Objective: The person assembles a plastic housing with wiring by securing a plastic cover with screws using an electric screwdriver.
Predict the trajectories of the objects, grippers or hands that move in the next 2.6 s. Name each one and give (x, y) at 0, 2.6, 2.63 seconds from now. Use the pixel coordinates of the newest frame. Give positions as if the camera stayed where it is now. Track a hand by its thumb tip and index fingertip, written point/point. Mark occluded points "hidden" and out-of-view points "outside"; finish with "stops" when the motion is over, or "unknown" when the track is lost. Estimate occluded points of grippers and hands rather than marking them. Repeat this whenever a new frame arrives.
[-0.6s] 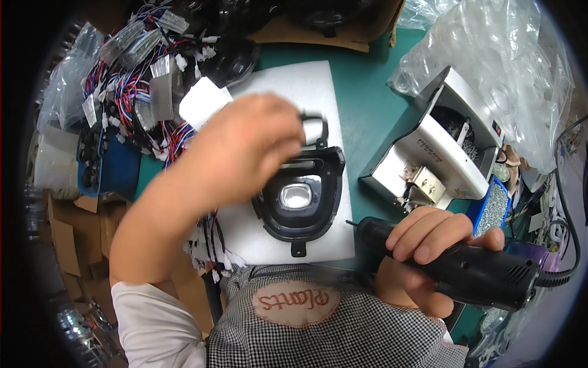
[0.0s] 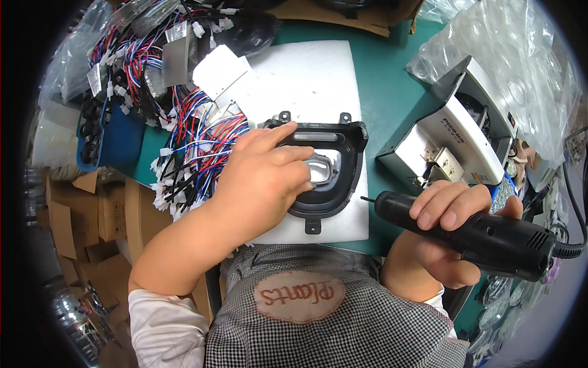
black electric screwdriver: (469, 236) (516, 258) (516, 256)
left hand: (298, 187)/(299, 178) (167, 194)/(154, 88) (168, 195)/(155, 89)
right hand: (457, 305)/(525, 197) (511, 320)/(571, 242) (511, 317)/(571, 238)

